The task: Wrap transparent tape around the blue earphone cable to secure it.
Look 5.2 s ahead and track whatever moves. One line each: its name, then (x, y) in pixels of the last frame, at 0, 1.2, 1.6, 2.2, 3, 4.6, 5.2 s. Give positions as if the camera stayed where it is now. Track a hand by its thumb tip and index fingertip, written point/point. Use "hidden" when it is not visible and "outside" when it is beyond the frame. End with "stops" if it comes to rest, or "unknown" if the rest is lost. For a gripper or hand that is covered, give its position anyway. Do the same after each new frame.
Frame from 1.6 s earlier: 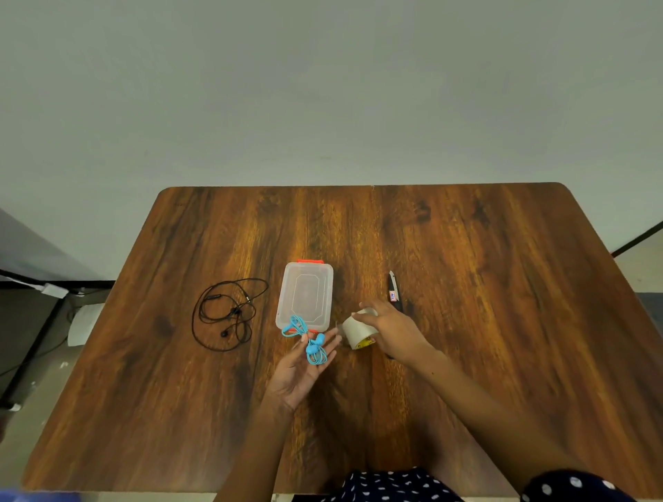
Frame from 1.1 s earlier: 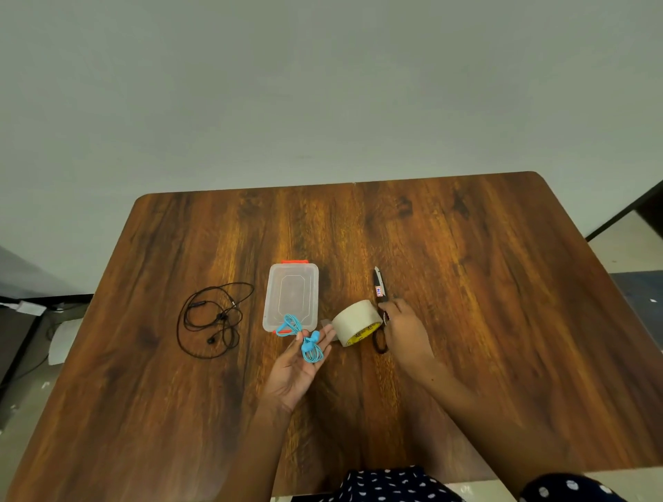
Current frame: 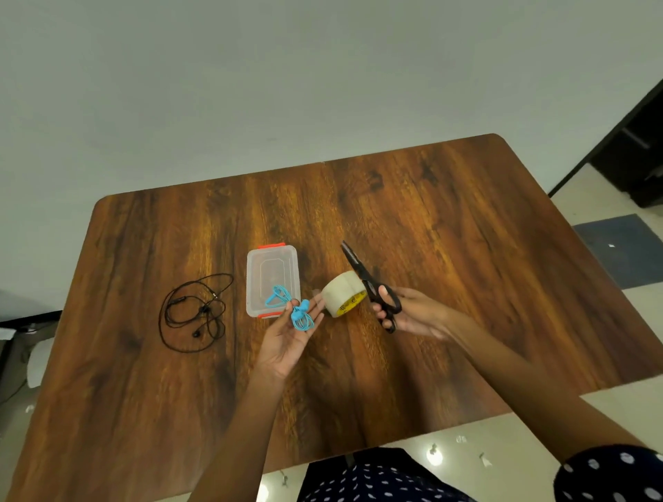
blue earphones: (293, 307) (297, 312) (296, 314) (295, 317) (289, 323) (298, 287) (302, 284)
black scissors: (372, 288) (366, 339) (362, 337) (359, 333) (352, 341) (375, 276) (385, 275)
left hand: (303, 305)/(303, 293) (297, 310)/(304, 301) (305, 312)/(305, 301) (296, 315)/(304, 305) (288, 320)/(297, 308) (303, 282)/(298, 270) (307, 276)/(300, 270)
right hand: (376, 289)/(368, 293) (382, 336)/(365, 352) (377, 333)/(360, 349) (372, 332)/(354, 346) (360, 340)/(352, 350) (374, 276)/(365, 291) (386, 308)/(382, 305)

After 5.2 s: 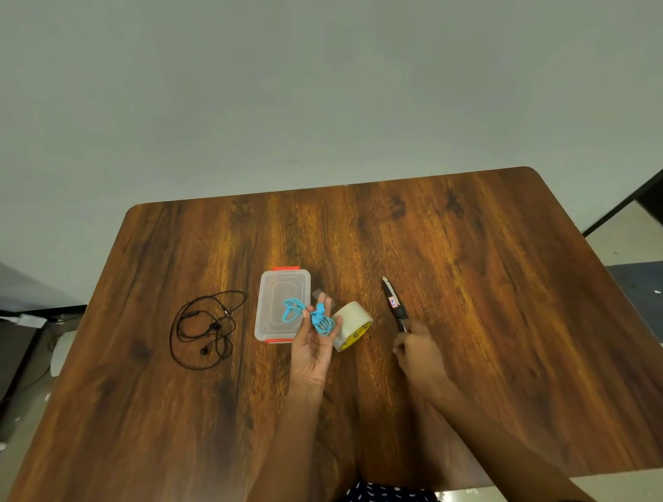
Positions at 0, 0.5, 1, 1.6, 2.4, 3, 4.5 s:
blue earphones: (311, 315) (296, 324) (293, 343) (290, 354) (291, 341) (302, 350) (297, 350)
roll of transparent tape: (352, 325) (356, 324) (322, 334) stops
cut piece of transparent tape: (317, 294) (322, 298) (325, 315) (318, 335) (289, 325) (295, 335) (301, 334)
left hand: (316, 309)/(311, 298) (305, 321)/(310, 304) (304, 339)/(311, 330) (299, 352)/(310, 338) (292, 335)/(298, 327) (303, 342)/(312, 343) (300, 343)/(306, 342)
right hand: (397, 346)/(394, 342) (371, 319)/(368, 308) (328, 305)/(326, 317) (321, 337)/(318, 333) (295, 325)/(299, 315) (293, 329)/(296, 324) (296, 333)/(300, 333)

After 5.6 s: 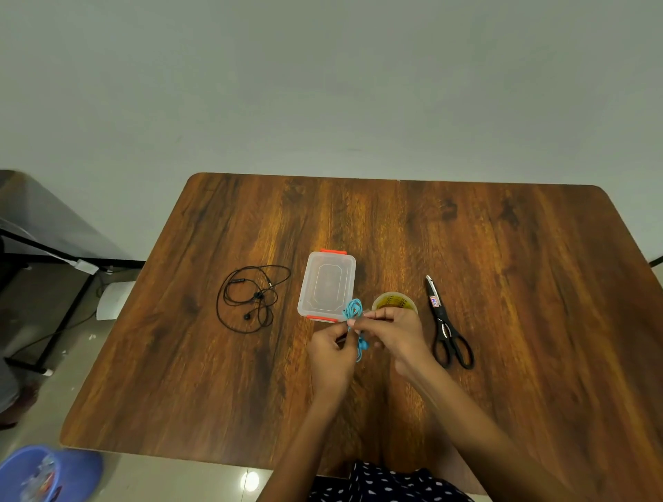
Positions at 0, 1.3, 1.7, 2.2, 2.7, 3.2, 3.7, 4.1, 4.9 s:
blue earphones: (355, 328) (362, 327) (359, 324) (361, 323) (362, 326) (365, 329) (365, 332) (365, 342) (367, 335)
left hand: (354, 325)/(360, 322) (358, 322)/(369, 318) (355, 320)/(364, 317) (356, 320)/(359, 319) (356, 324)/(362, 320) (359, 322)/(371, 325) (359, 323)/(377, 325) (363, 333)/(375, 347) (359, 330)/(365, 322)
right hand: (349, 320)/(359, 318) (363, 322)/(369, 318) (362, 318)/(365, 316) (362, 319)/(369, 317) (363, 324)/(366, 318) (365, 327)/(362, 324) (367, 334)/(361, 330) (368, 341)/(360, 335) (365, 328)/(366, 323)

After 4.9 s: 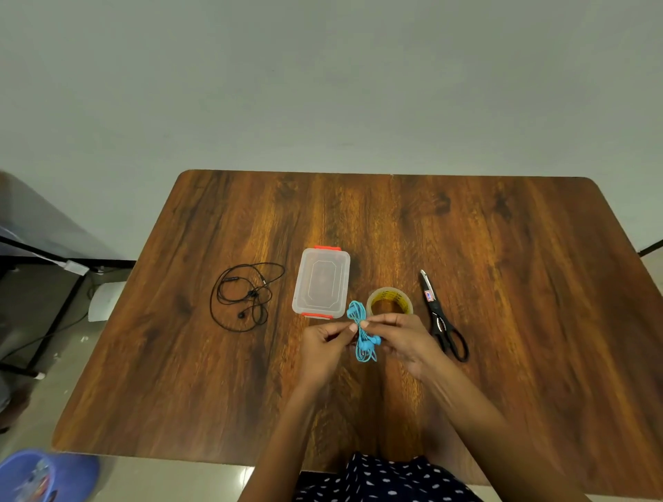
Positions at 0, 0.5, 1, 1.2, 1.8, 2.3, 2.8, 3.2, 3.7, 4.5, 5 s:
left hand: (354, 326)/(360, 318) (349, 323)/(356, 321) (359, 325)/(363, 329) (356, 322)/(360, 322) (356, 319)/(364, 313) (354, 314)/(363, 310) (358, 311)/(370, 314) (356, 318)/(355, 323) (351, 317)/(361, 318) (354, 324)/(366, 314) (359, 325)/(369, 311)
right hand: (359, 325)/(361, 319) (356, 327)/(357, 322) (358, 329)/(362, 327) (356, 328)/(358, 325) (362, 321)/(361, 321) (363, 324)/(354, 322) (360, 319)/(347, 319) (359, 320)/(356, 321) stops

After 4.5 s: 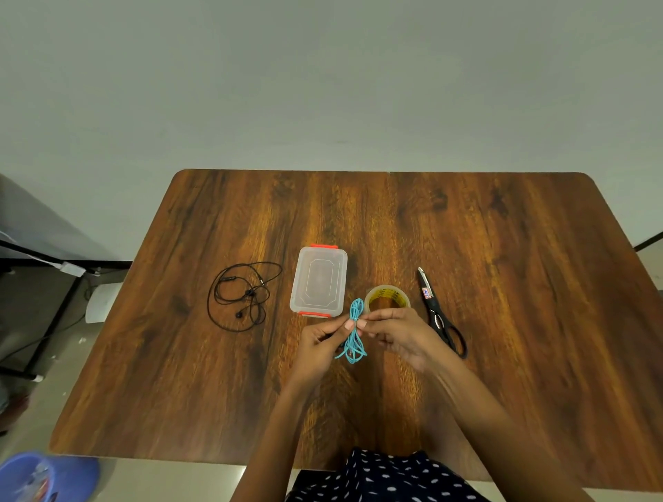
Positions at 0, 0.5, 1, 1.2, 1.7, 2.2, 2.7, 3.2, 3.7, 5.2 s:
blue earphones: (353, 330) (357, 330) (359, 328) (358, 330) (347, 330) (349, 328) (349, 330) (346, 330) (343, 325) (283, 330)
left hand: (352, 322)/(363, 312) (357, 323)/(367, 310) (355, 322)/(359, 313) (351, 321)/(358, 313) (347, 322)/(351, 316) (349, 322)/(355, 318) (348, 321)/(361, 318) (345, 320)/(357, 320) (345, 320)/(352, 318) (237, 340)/(254, 335)
right hand: (356, 325)/(355, 321) (359, 326)/(355, 320) (356, 318)/(357, 317) (360, 322)/(357, 318) (356, 324)/(348, 320) (366, 324)/(354, 319) (353, 326)/(352, 321) (356, 329)/(351, 321) (356, 324)/(354, 317) (271, 329)/(271, 326)

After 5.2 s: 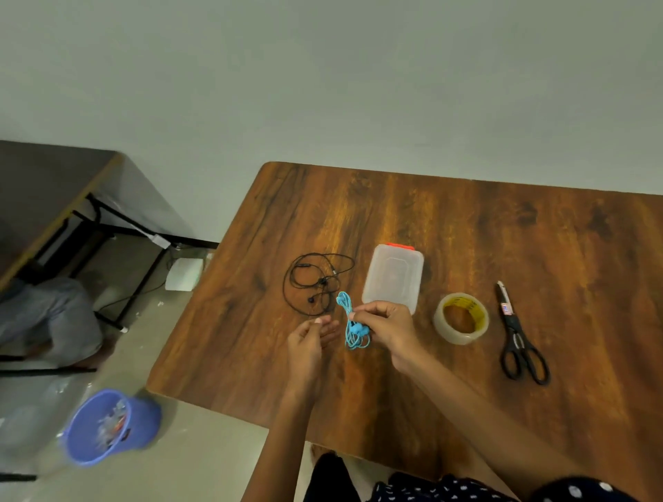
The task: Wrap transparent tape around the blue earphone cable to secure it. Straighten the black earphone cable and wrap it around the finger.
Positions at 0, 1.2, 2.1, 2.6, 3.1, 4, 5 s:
blue earphones: (352, 321) (248, 321) stops
black earphones: (315, 283) (311, 278) (333, 320) (321, 314) (329, 325) (344, 320) (337, 326)
left hand: (319, 320)/(334, 319) (244, 310)/(255, 309) (303, 352)/(314, 351) (322, 332)/(327, 324) (323, 306)/(327, 298) (329, 317)/(332, 315) (335, 300)/(338, 301)
right hand: (351, 316)/(352, 312) (301, 300)/(306, 281) (326, 362)/(330, 350) (332, 326)/(330, 324) (336, 315)/(338, 288) (369, 339)/(361, 306) (335, 303)/(331, 290)

